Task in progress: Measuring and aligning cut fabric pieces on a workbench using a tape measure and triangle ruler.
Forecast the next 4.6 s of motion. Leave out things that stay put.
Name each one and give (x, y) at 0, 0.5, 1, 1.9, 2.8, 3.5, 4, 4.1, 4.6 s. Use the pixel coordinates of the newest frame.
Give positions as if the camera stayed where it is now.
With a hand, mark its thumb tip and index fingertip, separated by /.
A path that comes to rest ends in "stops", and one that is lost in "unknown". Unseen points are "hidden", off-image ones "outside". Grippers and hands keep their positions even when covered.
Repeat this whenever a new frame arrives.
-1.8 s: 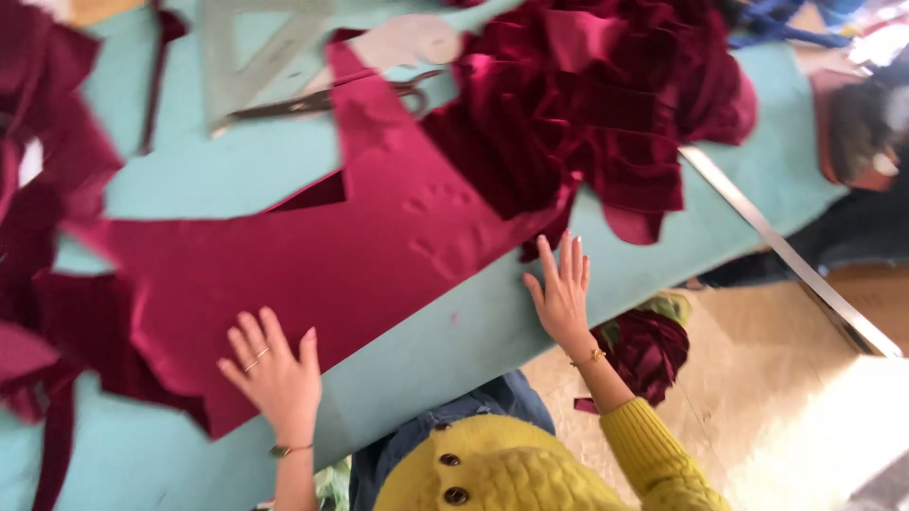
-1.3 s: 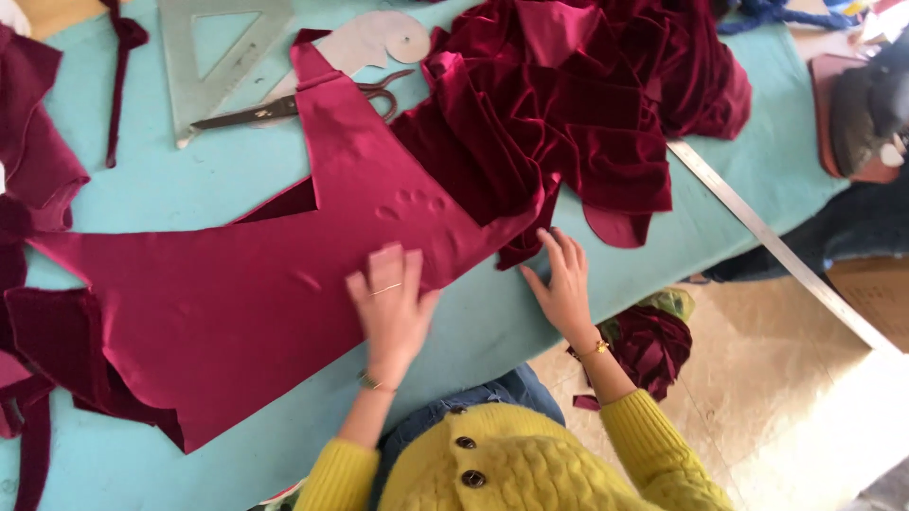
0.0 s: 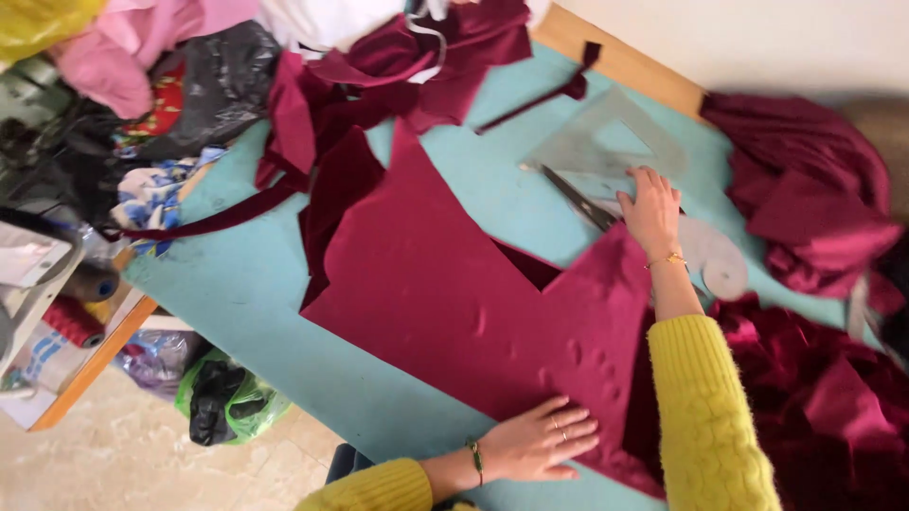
clear plastic triangle ruler: (611, 146) (640, 157) (766, 208) (547, 454) (518, 431) (495, 434) (465, 409) (460, 393) (435, 333)
long dark burgundy velvet fabric: (795, 405) (795, 405) (795, 405) (795, 405) (704, 399) (790, 454) stops
left hand: (577, 476)/(594, 438) (569, 452)/(591, 440) (573, 470)/(589, 440) (324, 271)/(309, 237) (287, 141)/(280, 136) (393, 222)/(393, 185) (416, 326)/(432, 307) (415, 402)/(445, 391) (405, 315)/(429, 325)
right hand: (621, 195)/(629, 173) (608, 180)/(635, 167) (700, 227)/(727, 234) (518, 459)/(523, 479) (490, 435)/(494, 457) (463, 436)/(469, 457) (430, 408)/(444, 430) (424, 403)/(432, 421) (474, 479)/(501, 467)

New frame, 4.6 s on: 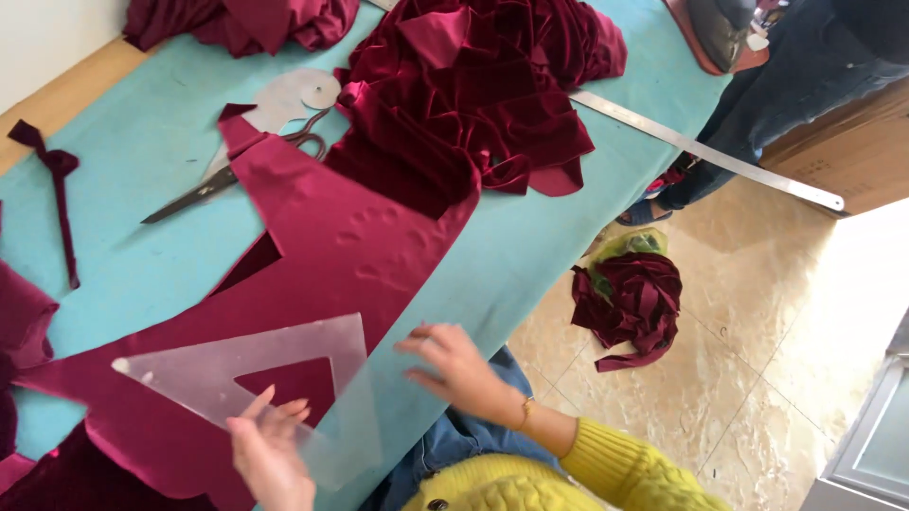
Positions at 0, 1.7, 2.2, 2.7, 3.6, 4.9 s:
clear plastic triangle ruler: (277, 386) (492, 249) (398, 314) (339, 322) (366, 250) (366, 250)
white tailor's chalk: hidden hidden hidden (454, 253) (443, 211) (429, 202)
long dark burgundy velvet fabric: (462, 99) (462, 99) (462, 99) (462, 99) (462, 99) (454, 77)
left hand: (230, 423)/(271, 390) (501, 289)/(514, 295) (396, 374)/(394, 369) (307, 363)/(295, 350) (353, 295)/(313, 277) (323, 324)/(279, 304)

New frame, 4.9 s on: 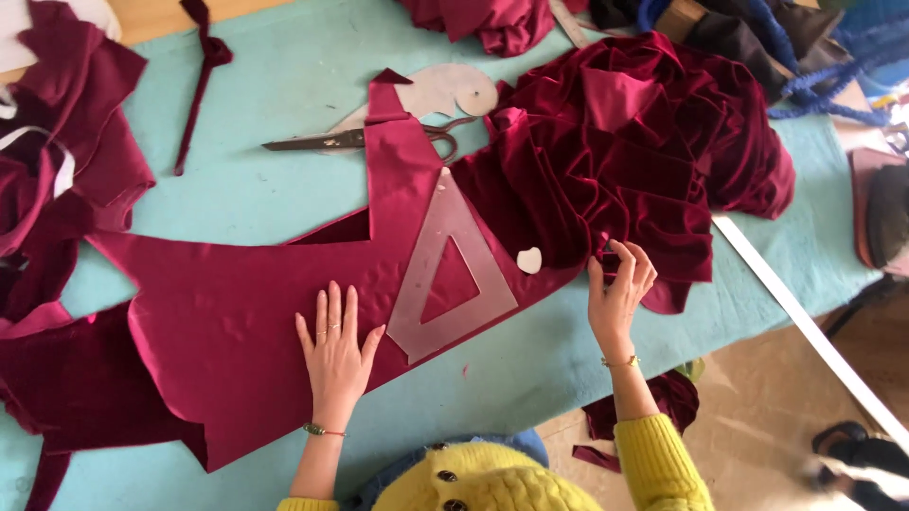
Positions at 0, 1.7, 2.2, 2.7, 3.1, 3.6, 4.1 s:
long dark burgundy velvet fabric: (618, 156) (502, 130) stops
bundle of burgundy satin fabric: (483, 20) (483, 20) (483, 20) (483, 20) outside outside outside

